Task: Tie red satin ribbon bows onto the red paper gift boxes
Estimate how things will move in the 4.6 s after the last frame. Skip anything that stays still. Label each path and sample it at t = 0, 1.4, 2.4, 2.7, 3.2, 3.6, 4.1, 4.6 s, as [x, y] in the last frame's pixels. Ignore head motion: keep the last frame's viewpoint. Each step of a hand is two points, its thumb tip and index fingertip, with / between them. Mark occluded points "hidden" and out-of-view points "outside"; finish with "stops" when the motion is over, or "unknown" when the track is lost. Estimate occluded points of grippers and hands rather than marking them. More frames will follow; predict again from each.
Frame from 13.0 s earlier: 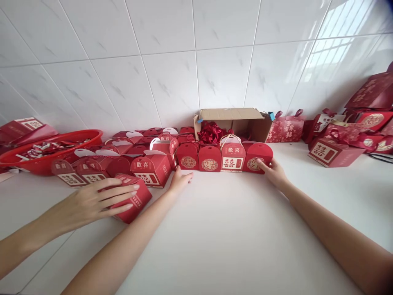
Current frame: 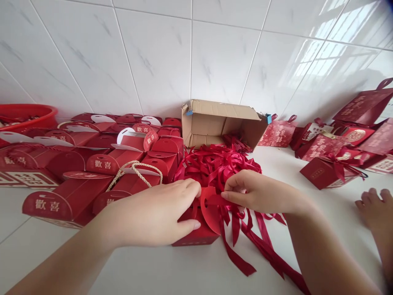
red gift box with round gold emblem: [200, 220] [195, 224] [207, 220] [207, 223] [202, 226] [208, 219] [204, 215] [209, 218]
red satin ribbon: [218, 201] [214, 202] [218, 201] [218, 215] [213, 225] [171, 168] [205, 199] [210, 197]
left hand: [195, 219]/[195, 203] [206, 190]/[204, 201] [195, 203]/[192, 196] [193, 206]/[194, 193] [193, 194]/[185, 205] [126, 115]/[125, 117] [188, 198]/[183, 203] [199, 194]/[190, 197]
right hand: [225, 196]/[240, 207] [211, 194]/[209, 197] [220, 189]/[228, 203] [200, 196]/[205, 210] [194, 202]/[198, 214] [230, 198]/[240, 204] [236, 209]/[231, 205] [234, 195]/[237, 194]

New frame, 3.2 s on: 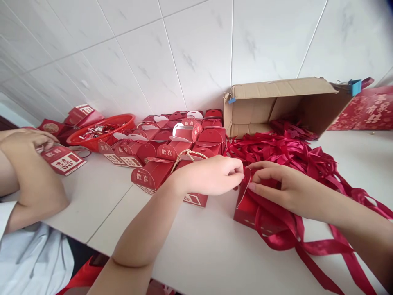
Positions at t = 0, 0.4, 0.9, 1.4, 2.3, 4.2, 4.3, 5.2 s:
red gift box with round gold emblem: [258, 207] [263, 203] [256, 199] [264, 202] [266, 202] [268, 212] stops
red satin ribbon: [270, 209] [226, 149] [256, 184] [264, 182] [268, 178] [277, 181] [277, 181] [274, 181]
left hand: [246, 176]/[237, 186] [188, 101]/[189, 103] [239, 180]/[234, 184] [252, 177]/[242, 180] [250, 172]/[243, 182] unknown
right hand: [246, 184]/[250, 196] [292, 185]/[306, 193] [297, 199]/[290, 194] [297, 183]/[300, 182] [303, 187]/[319, 202] outside outside [387, 108]/outside

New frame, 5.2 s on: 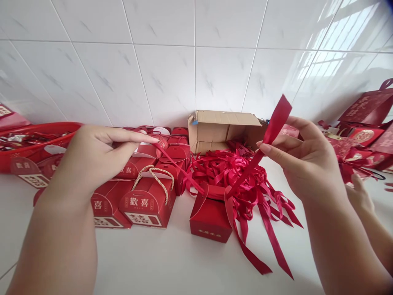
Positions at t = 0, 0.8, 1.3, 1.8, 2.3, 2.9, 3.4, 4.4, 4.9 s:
red gift box with round gold emblem: [211, 216] [211, 216] [211, 216] [211, 216] [211, 216] [211, 216] [211, 216] [211, 216] [217, 230]
red satin ribbon: [215, 193] [217, 193] [215, 197] [215, 196] [217, 201] [221, 205] [229, 172] [228, 157] [216, 206]
left hand: [134, 146]/[151, 138] [164, 139]/[166, 131] [188, 134]/[149, 76] [197, 134]/[191, 117] [194, 128]/[188, 119] [213, 122]/[209, 122] [242, 156]/[221, 140] [211, 134]/[210, 126] [133, 193]/[141, 192]
right hand: [264, 145]/[276, 121] [265, 146]/[269, 133] [264, 144]/[264, 147] [271, 142]/[270, 144] [298, 134]/[299, 131] [275, 124]/[265, 135] [250, 147]/[237, 143] [263, 156]/[249, 143] [294, 204]/[288, 204]

